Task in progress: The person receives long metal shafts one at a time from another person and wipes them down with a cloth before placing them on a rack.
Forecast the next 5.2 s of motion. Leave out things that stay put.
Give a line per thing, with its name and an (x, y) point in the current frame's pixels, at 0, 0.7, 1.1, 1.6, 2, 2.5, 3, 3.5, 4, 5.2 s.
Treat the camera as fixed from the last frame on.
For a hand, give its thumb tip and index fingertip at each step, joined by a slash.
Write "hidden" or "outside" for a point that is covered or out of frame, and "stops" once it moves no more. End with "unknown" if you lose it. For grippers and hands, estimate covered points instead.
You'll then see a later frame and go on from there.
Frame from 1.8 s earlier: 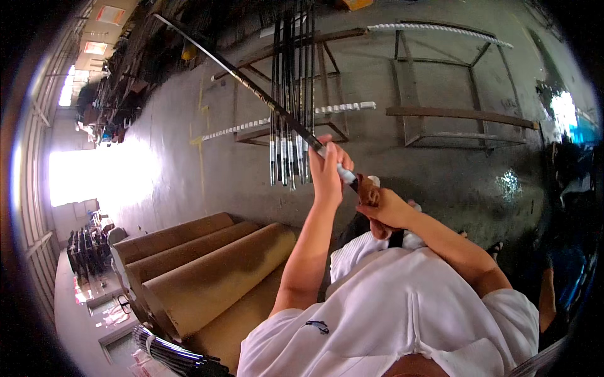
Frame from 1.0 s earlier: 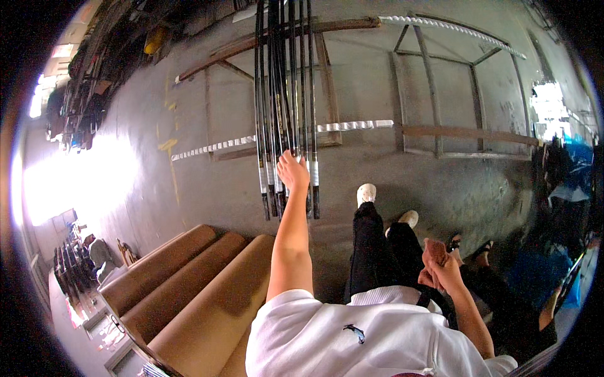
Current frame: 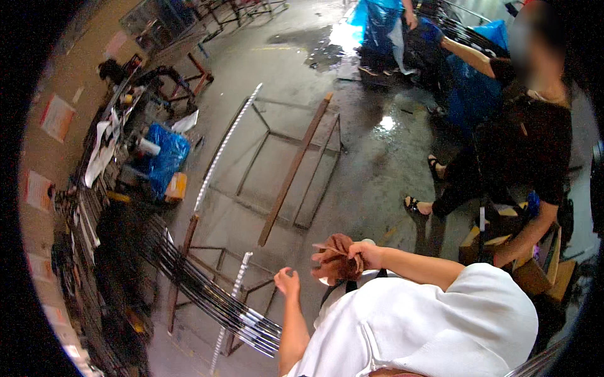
black shaft with white band: hidden (399, 57) (399, 57) (399, 57) (302, 121) (235, 140) (209, 203) (212, 225) (237, 212) (276, 233)
brown cloth: (337, 259) (364, 239) (380, 237) (395, 227) (410, 223) (318, 187) (313, 249) (293, 236) (267, 276) (257, 121)
left hand: (294, 272)/(289, 270) (342, 217)/(342, 217) (359, 194)/(359, 196) (353, 147)/(361, 153) (318, 131)/(323, 134) (281, 175)/(279, 175) (289, 226)/(297, 218) (271, 249)/(263, 250) (293, 291)/(272, 290) outside
right hand: (348, 253)/(349, 256) (382, 237)/(367, 228) (395, 241)/(374, 231) (411, 229)/(391, 221) (427, 231)/(406, 221) (318, 215)/(304, 189) (305, 260)/(302, 258) (295, 220)/(276, 223) (247, 251)/(250, 253) (250, 76)/(248, 87)

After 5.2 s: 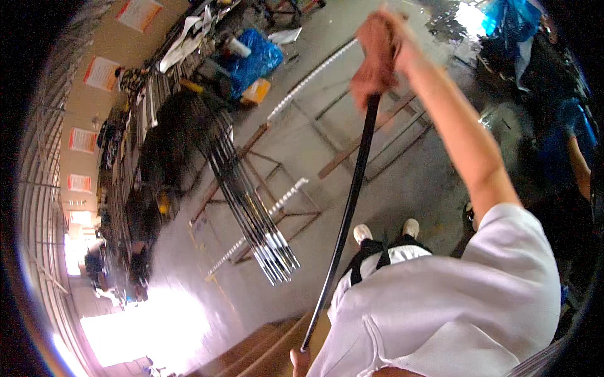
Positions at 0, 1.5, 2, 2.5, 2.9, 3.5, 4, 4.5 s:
black shaft with white band: (357, 184) (257, 252) (239, 225) hidden hidden hidden hidden hidden
black shaft with white band: hidden hidden hidden hidden hidden (490, 79) (490, 79) (438, 80)
brown cloth: (375, 58) (361, 75) (410, 205) (384, 209) (406, 220) (438, 221) (468, 228) (465, 236)
left hand: (307, 348)/(302, 355) (298, 318)/(297, 324) (268, 271)/(265, 274) (279, 272)/(271, 272) (330, 239)/(326, 234) (414, 186)/(413, 187) (454, 125)/(452, 135) (438, 68)/(444, 78)
right hand: (382, 12)/(376, 21) (350, 64)/(357, 56) (403, 185)/(406, 179) (401, 201)/(399, 201) (421, 216)/(425, 220) (450, 222)/(449, 223) (476, 227)/(475, 227) (475, 245)/(466, 230)

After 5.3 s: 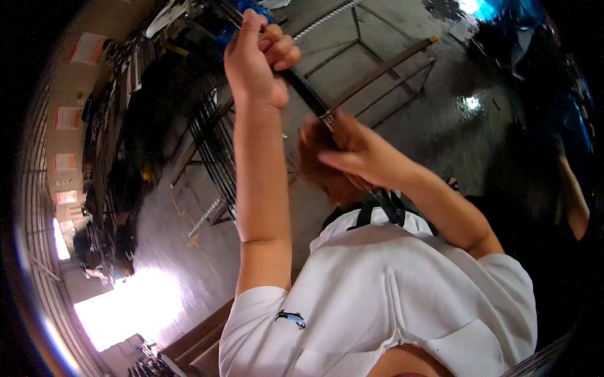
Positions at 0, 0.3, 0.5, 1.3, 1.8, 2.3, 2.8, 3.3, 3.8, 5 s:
black shaft with white band: (260, 45) (282, 30) (275, 40) (323, 67) (291, 57) (285, 50) (313, 66) (321, 86) (339, 132) (295, 134)
brown cloth: (323, 158) (347, 187) (345, 176) (286, 139) (284, 159) (284, 101) (301, 96) outside (322, 7) (293, 80)
left hand: (263, 15)/(274, 29) (347, 129)/(351, 108) (339, 143)/(352, 131) (313, 178)/(289, 163) (319, 209)/(309, 195) (314, 204)/(310, 204) (291, 227)/(283, 231) (288, 282)/(284, 286) (294, 299)/(292, 302) (292, 244)/(291, 248)
right hand: (324, 145)/(321, 129) (330, 171)/(333, 158) (326, 183)/(324, 167) (295, 105)/(295, 98) (273, 108)/(277, 121) (273, 62)/(271, 96) (299, 47)/(303, 58) outside outside (290, 37)/(284, 54)

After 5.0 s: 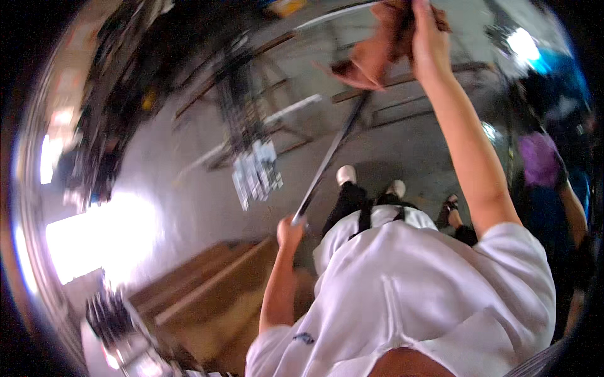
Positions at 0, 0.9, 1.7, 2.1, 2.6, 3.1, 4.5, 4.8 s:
black shaft with white band: (361, 104) (268, 87) hidden hidden hidden hidden hidden hidden
black shaft with white band: hidden hidden (516, 124) (516, 124) (516, 124) (516, 124) (516, 124) (510, 90)
brown cloth: (379, 47) (491, 223) (527, 213) (532, 216) (559, 193) stops
purple cloth: (539, 158) (539, 158) (539, 158) (490, 152) (513, 198) (525, 204) (525, 248) (526, 245)
left hand: (299, 217)/(296, 221) (289, 135)/(284, 141) (416, 151)/(414, 146) (475, 143)/(476, 136) (504, 184)/(502, 177) (511, 166)/(509, 162) (517, 115)/(513, 121) (537, 148)/(536, 154)
right hand: (413, 5)/(395, 17) (519, 221)/(519, 219) (547, 229)/(546, 220) (550, 228)/(550, 220) (546, 219)/(549, 217) (528, 205)/(522, 196) (537, 261)/(532, 231) (546, 260)/(542, 234)

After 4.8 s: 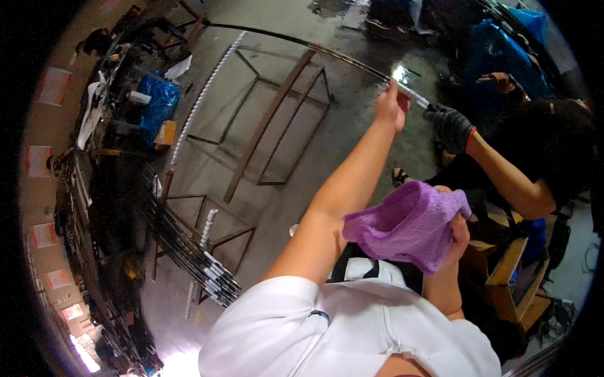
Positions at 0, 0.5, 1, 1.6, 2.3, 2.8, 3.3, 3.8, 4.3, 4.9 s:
black shaft with white band: (335, 54) (201, 55) (130, 116) (170, 125) (238, 182) (217, 196) (241, 198) (206, 288) (190, 268) hidden
purple cloth: (406, 226) (460, 150) (245, 214) (225, 189) (199, 103) (158, 182) (192, 149) (194, 102) (270, 222) (276, 246)
left hand: (388, 79)/(398, 83) (268, 55)/(271, 58) (161, 146)/(171, 145) (194, 204)/(186, 199) (267, 325)/(264, 332) (267, 311)/(271, 320) (265, 321)/(264, 324) (259, 338)/(264, 343) (228, 303)/(230, 308) (245, 236)/(249, 233)
right hand: (459, 213)/(433, 184) (497, 167)/(483, 141) (248, 215)/(238, 187) (243, 177)/(236, 177) (192, 72)/(198, 83) (151, 145)/(161, 154) (179, 126)/(185, 124) (188, 83)/(195, 82) (271, 216)/(275, 212) (288, 247)/(287, 246)

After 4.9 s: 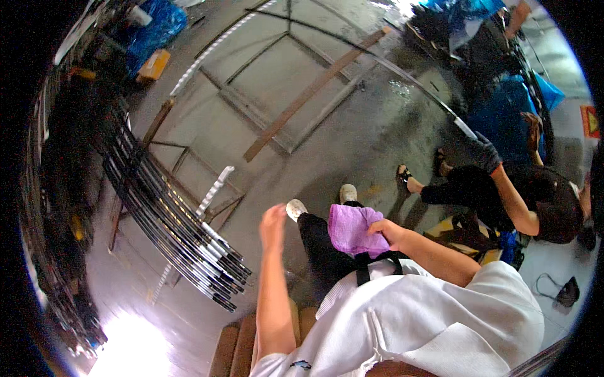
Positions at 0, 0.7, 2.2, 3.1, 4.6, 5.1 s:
black shaft with white band: (387, 64) (366, 69) (321, 62) (266, 98) (157, 246) hidden
purple cloth: (357, 230) (446, 212) (375, 95) (333, 195) (373, 167) (371, 191)
left hand: (280, 212)/(281, 209) (429, 87)/(433, 94) (332, 256)/(315, 267) (320, 257)/(312, 261) (212, 291)/(204, 293) (206, 271)/(197, 269)
right hand: (368, 232)/(359, 231) (455, 224)/(447, 204) (380, 51)/(372, 67) (326, 177)/(327, 164) (365, 158)/(372, 143) (376, 200)/(373, 190)

